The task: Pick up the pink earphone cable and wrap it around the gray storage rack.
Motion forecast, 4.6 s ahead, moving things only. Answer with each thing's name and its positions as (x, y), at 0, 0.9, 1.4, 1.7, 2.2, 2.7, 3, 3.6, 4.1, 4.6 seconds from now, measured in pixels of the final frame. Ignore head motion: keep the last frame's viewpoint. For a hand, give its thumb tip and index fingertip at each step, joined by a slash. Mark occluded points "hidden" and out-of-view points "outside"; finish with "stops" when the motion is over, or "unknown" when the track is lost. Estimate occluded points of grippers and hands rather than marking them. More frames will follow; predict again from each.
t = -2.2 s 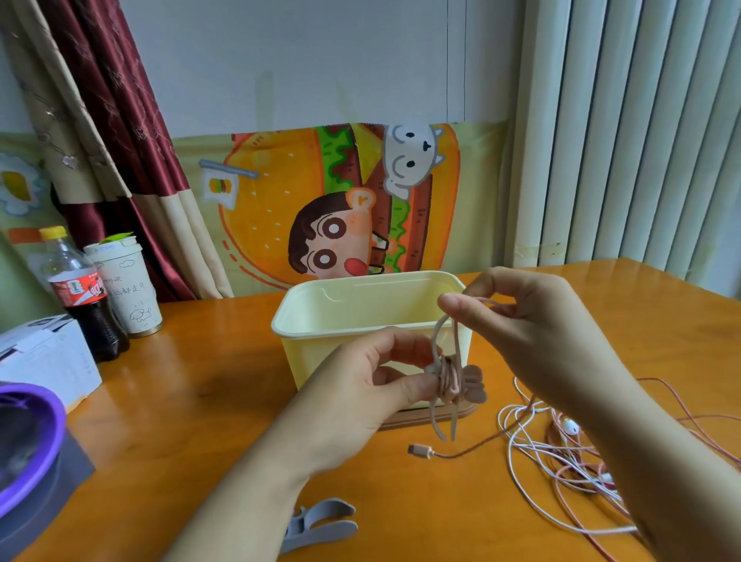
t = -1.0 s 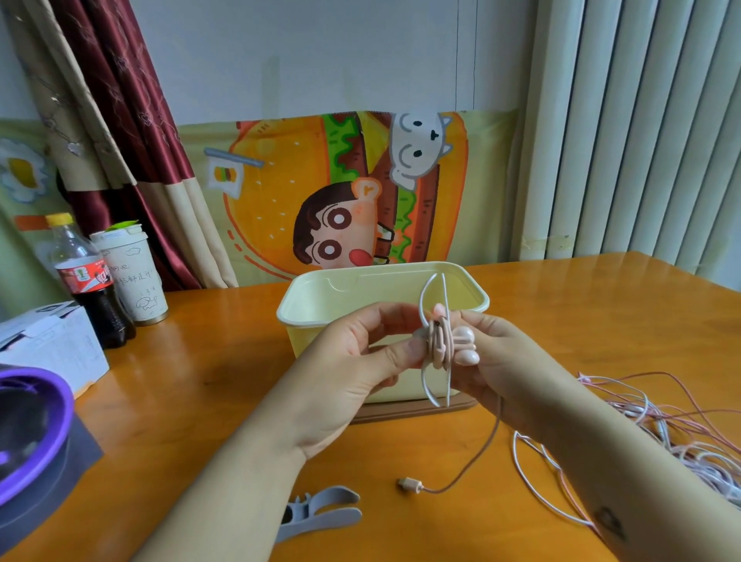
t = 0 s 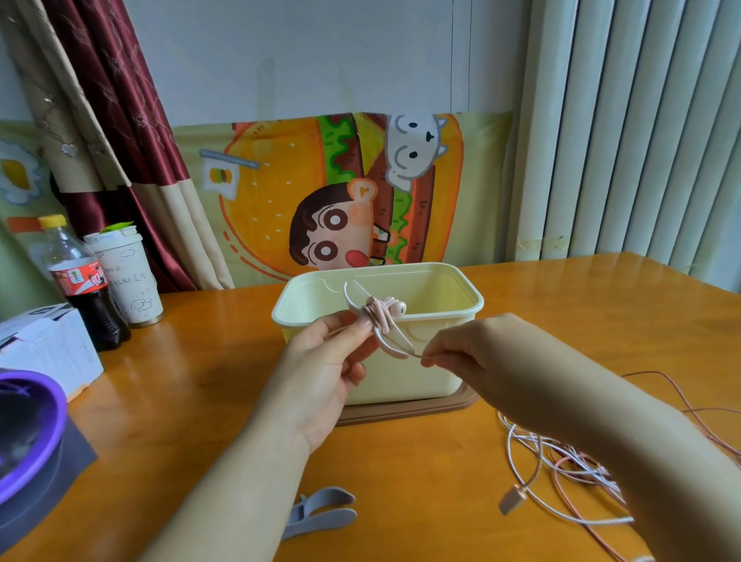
pink earphones: (381, 312) (437, 380) (410, 311) (374, 299) (418, 354) (458, 402) (443, 413) (403, 339) (423, 350) (421, 361)
light gray cable winder: (376, 317) (427, 375) (405, 312) (368, 301) (407, 351) (449, 389) (446, 391) (414, 332) (405, 351) (403, 360)
left hand: (373, 319)/(379, 303) (432, 377)/(440, 352) (398, 322)/(402, 293) (365, 310)/(368, 286) (413, 346)/(410, 327) (446, 395)/(458, 374) (443, 391)/(482, 369) (413, 316)/(402, 289) (399, 324)/(434, 297) (419, 326)/(431, 323)
right hand: (422, 348)/(403, 350) (448, 315)/(456, 333) (408, 317)/(404, 363) (407, 350)/(386, 355) (428, 345)/(436, 352) (446, 319)/(448, 325) (425, 322)/(425, 333) (435, 291)/(432, 299) (417, 314)/(433, 318) (420, 317)/(420, 327)

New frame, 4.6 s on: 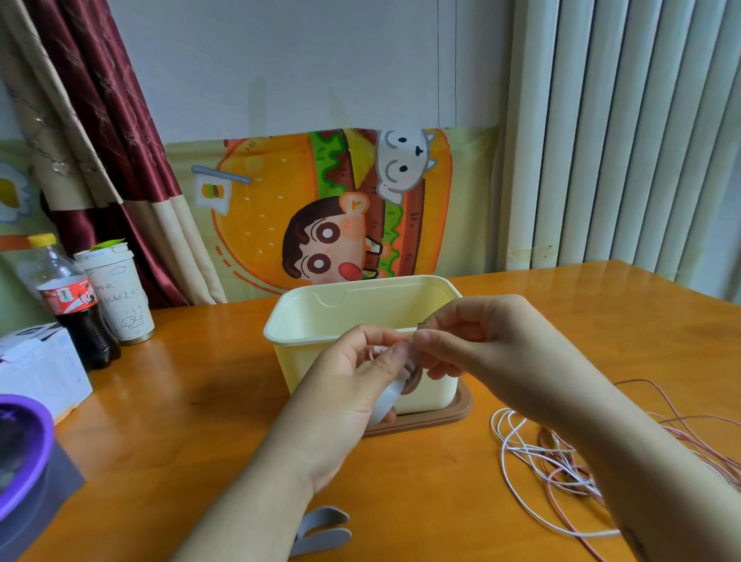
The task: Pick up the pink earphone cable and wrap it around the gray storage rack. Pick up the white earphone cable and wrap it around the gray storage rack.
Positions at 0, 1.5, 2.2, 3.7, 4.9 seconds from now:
pink earphones: (411, 377) (399, 376) (408, 381) (398, 305) hidden
light gray cable winder: (394, 377) (401, 396) (414, 398) (393, 305) hidden
left hand: (408, 343)/(421, 339) (426, 401)/(429, 333) (442, 416)/(450, 332) (348, 344)/(334, 292) (596, 546)/(605, 503)
right hand: (409, 333)/(410, 342) (391, 368)/(393, 370) (407, 360)/(397, 375) (416, 293)/(414, 297) outside/(664, 552)

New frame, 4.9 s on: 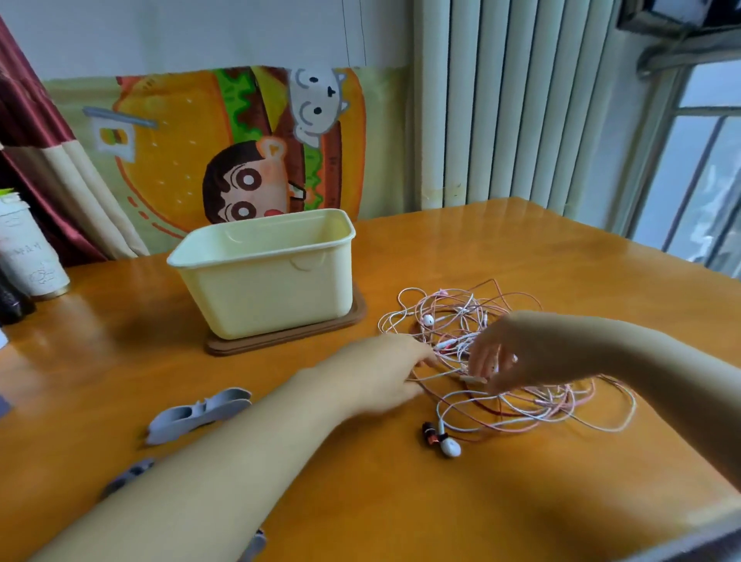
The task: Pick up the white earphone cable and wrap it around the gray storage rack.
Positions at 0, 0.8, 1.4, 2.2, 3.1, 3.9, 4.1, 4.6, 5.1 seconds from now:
white earphones: (463, 359) (420, 265) (283, 144) (245, 269) (176, 336) (243, 334) (252, 340) (235, 343) (261, 326)
gray cable winder: (199, 415) (199, 415) (199, 415) (199, 415) (199, 415) (206, 414) (194, 381) (213, 277) (249, 295)
left hand: (424, 382)/(439, 358) (385, 263)/(380, 212) (172, 127)/(197, 157) (97, 153)/(153, 206) (76, 258)/(87, 271) (206, 425)/(210, 399) (204, 394)/(201, 372) (230, 293)/(246, 274) (250, 272)/(274, 281)
right hand: (478, 384)/(462, 376) (400, 238)/(403, 247) (411, 154)/(404, 179) (379, 341)/(388, 349) (275, 223)/(256, 220) (245, 265)/(233, 263) (242, 268)/(236, 278) (240, 279)/(226, 279) (244, 264)/(244, 267)

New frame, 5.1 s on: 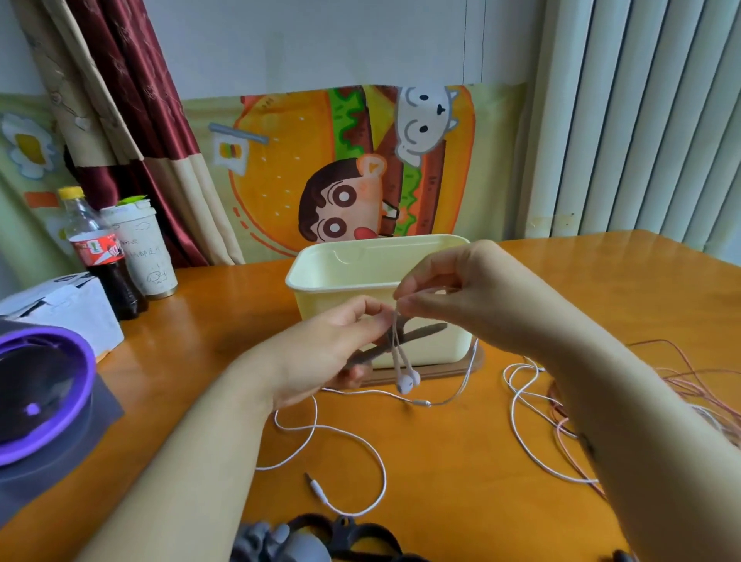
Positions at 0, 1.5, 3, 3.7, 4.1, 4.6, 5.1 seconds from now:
white earphones: (408, 382) (381, 298) (377, 308) (380, 285) (379, 286) (446, 351) (432, 377)
gray cable winder: (391, 340) (374, 278) (375, 288) (380, 285) (383, 288) (450, 326) (439, 356)
left hand: (395, 311)/(408, 320) (369, 267)/(378, 251) (384, 278)/(388, 284) (384, 277)/(397, 270) (390, 281)/(396, 275) (446, 346)/(444, 313) (443, 378)/(441, 335)
right hand: (391, 302)/(391, 305) (372, 310)/(368, 321) (369, 322)/(377, 308) (386, 303)/(385, 289) (389, 309)/(384, 293) (448, 257)/(416, 246) (460, 338)/(452, 344)

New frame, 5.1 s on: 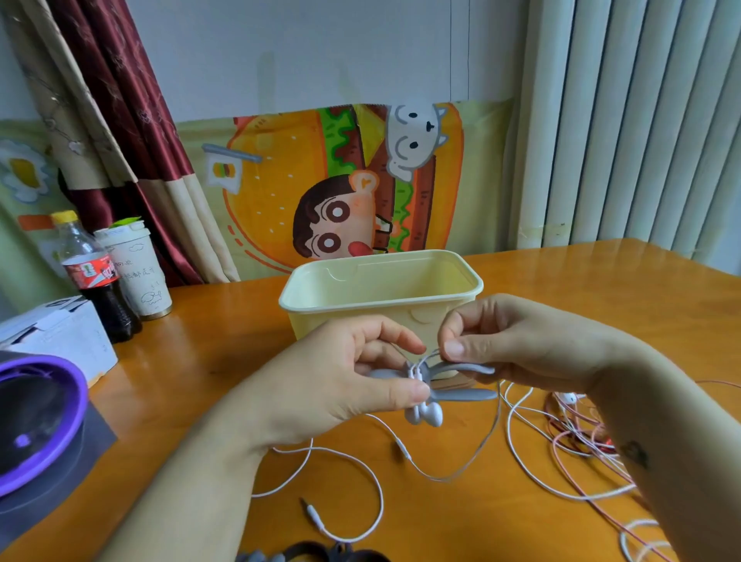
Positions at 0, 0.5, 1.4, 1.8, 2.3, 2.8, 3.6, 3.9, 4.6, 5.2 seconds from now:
white earphones: (424, 400) (422, 392) (384, 317) (391, 315) (395, 313) (396, 310) (370, 307) (445, 356) (355, 287) (446, 363)
gray cable winder: (428, 380) (423, 373) (375, 314) (380, 317) (383, 319) (384, 314) (356, 310) (433, 348) (343, 291) (436, 356)
left hand: (434, 401)/(431, 356) (439, 390)/(425, 317) (367, 302)/(381, 289) (377, 304)/(388, 299) (380, 321)/(399, 303) (382, 315)/(398, 296) (373, 306)/(381, 295) (449, 366)/(447, 342) (351, 297)/(349, 277) (442, 375)/(440, 339)
right hand: (449, 361)/(443, 366) (404, 367)/(408, 374) (383, 325)/(383, 303) (396, 320)/(391, 297) (399, 321)/(384, 294) (402, 323)/(388, 288) (397, 318)/(384, 335) (449, 264)/(452, 290) (379, 335)/(366, 352) (445, 293)/(463, 304)

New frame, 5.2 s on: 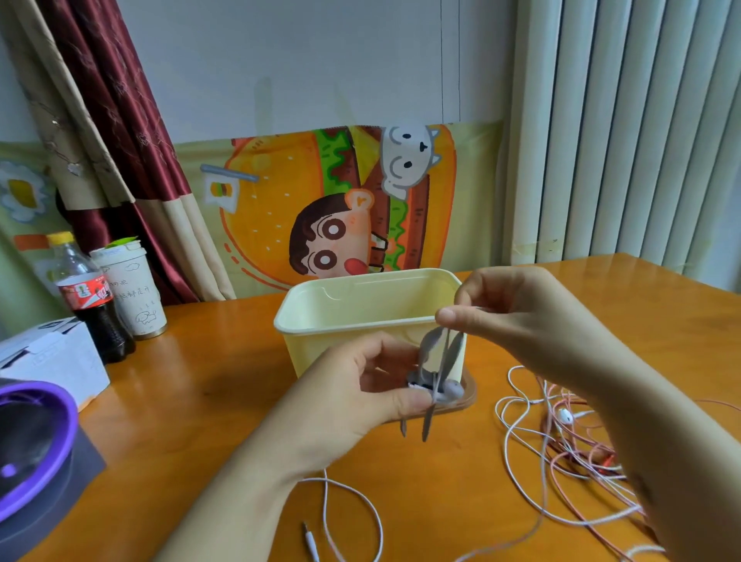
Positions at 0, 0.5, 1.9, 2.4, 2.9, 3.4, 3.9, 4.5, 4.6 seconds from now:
white earphones: (440, 388) (392, 323) (432, 352) (354, 312) (433, 367) (385, 309) (394, 350) (373, 303) (352, 299)
gray cable winder: (430, 380) (379, 326) (418, 344) (343, 318) (423, 359) (376, 315) (382, 349) (365, 307) (347, 306)
left hand: (436, 400)/(434, 362) (372, 333)/(388, 304) (415, 368)/(425, 323) (348, 318)/(353, 296) (424, 371)/(429, 337) (370, 316)/(386, 291) (387, 353)/(391, 327) (360, 309)/(379, 286) (343, 310)/(359, 282)
right hand: (437, 319)/(456, 327) (391, 333)/(398, 372) (384, 339)/(392, 382) (376, 346)/(364, 376) (440, 298)/(445, 312) (388, 331)/(387, 371) (413, 306)/(417, 336) (385, 332)/(387, 381) (376, 356)/(362, 380)

